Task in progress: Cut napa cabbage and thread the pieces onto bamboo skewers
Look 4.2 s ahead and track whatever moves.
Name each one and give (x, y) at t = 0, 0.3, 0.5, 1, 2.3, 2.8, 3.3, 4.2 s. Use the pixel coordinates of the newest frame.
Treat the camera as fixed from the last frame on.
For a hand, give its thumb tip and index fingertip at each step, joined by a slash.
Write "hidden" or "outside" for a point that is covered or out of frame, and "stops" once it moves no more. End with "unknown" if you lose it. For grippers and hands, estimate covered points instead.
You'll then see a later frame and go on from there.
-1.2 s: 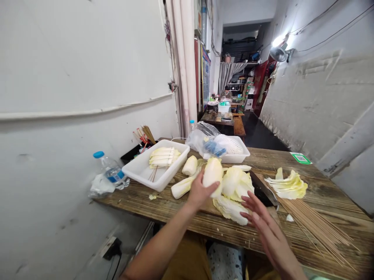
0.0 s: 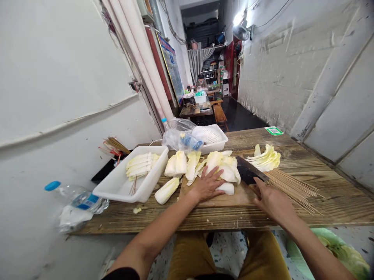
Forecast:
black cleaver: (250, 171) (256, 165) (258, 160) (289, 174) hidden (241, 200) (237, 198) (238, 199)
narrow cabbage leaf: (224, 188) (229, 178) (230, 173) (228, 176) (208, 188) (204, 187) stops
pile of cabbage leaves: (228, 170) (230, 162) stops
left hand: (224, 192)/(227, 182) (227, 182)/(226, 176) (228, 178)/(225, 172) (224, 177)/(226, 175) (214, 200)/(217, 200) (212, 201)/(215, 199) stops
right hand: (258, 195)/(256, 178) (270, 190)/(263, 177) (275, 185)/(264, 175) (290, 211)/(293, 214) unknown

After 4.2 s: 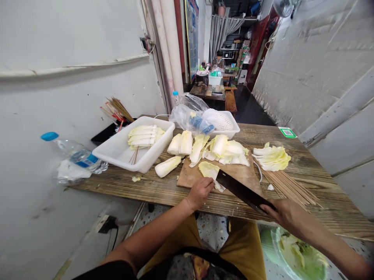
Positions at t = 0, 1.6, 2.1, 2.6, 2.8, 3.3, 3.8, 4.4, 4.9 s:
black cleaver: (241, 191) (252, 184) (357, 225) (264, 195) (229, 178) (220, 175) (219, 174) (221, 177) (234, 173)
narrow cabbage leaf: (210, 171) (213, 175) (213, 175) (213, 175) (214, 176) (213, 177) (213, 177) (212, 179) (213, 175)
small white cabbage scrap: (219, 187) (247, 236) (290, 268) hidden hidden hidden hidden hidden hidden
left hand: (213, 187)/(216, 185) (242, 239)/(250, 238) (293, 263)/(295, 257) (226, 210)/(235, 205) (211, 187)/(215, 182) (208, 185)/(214, 182) stops
right hand: (262, 204)/(268, 214) (277, 209)/(278, 216) outside (302, 237)/(293, 233) (249, 195)/(253, 206) (238, 186)/(244, 196) (237, 187)/(242, 196) (239, 190)/(245, 200) (251, 192)/(255, 201)

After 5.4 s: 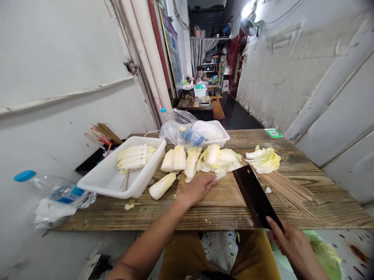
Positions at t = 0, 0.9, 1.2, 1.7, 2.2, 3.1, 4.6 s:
black cleaver: (254, 194) (251, 195) (253, 195) (239, 190) (241, 206) (259, 204) (234, 195)
narrow cabbage leaf: (216, 176) (200, 171) (219, 183) (219, 191) (216, 189) (221, 189) (220, 194)
left hand: (215, 182)/(216, 181) (203, 167)/(202, 163) (218, 190)/(222, 188) (219, 207)/(227, 201) (218, 206)/(222, 201) (223, 209)/(230, 205) (221, 207)/(223, 202)
right hand: (268, 219)/(274, 238) (266, 218)/(264, 227) (266, 217)/(268, 231) (262, 217)/(259, 220) (266, 228)/(268, 238) (280, 228)/(280, 237) (259, 217)/(260, 220)

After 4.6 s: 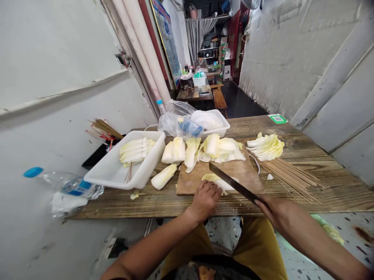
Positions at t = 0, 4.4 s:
narrow cabbage leaf: (219, 183) (224, 176)
left hand: (220, 195)/(222, 190) (195, 146)/(203, 145)

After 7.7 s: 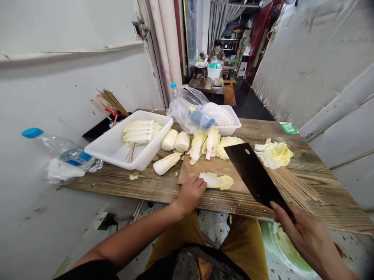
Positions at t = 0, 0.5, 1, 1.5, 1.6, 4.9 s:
black cleaver: (253, 173) (227, 179) (227, 180) (227, 179) (229, 179) hidden
pale cabbage leaf: (216, 181) (222, 186) (221, 186) (221, 185) (220, 184) hidden
left hand: (206, 185)/(206, 186) (208, 185)/(212, 180) (208, 185)/(213, 180) (207, 184)/(213, 179) (207, 184)/(212, 180) (213, 145)/(210, 135)
right hand: (273, 209)/(274, 216) (248, 195)/(255, 205) (248, 195)/(254, 205) (248, 193)/(255, 201) (249, 194)/(255, 201) unknown

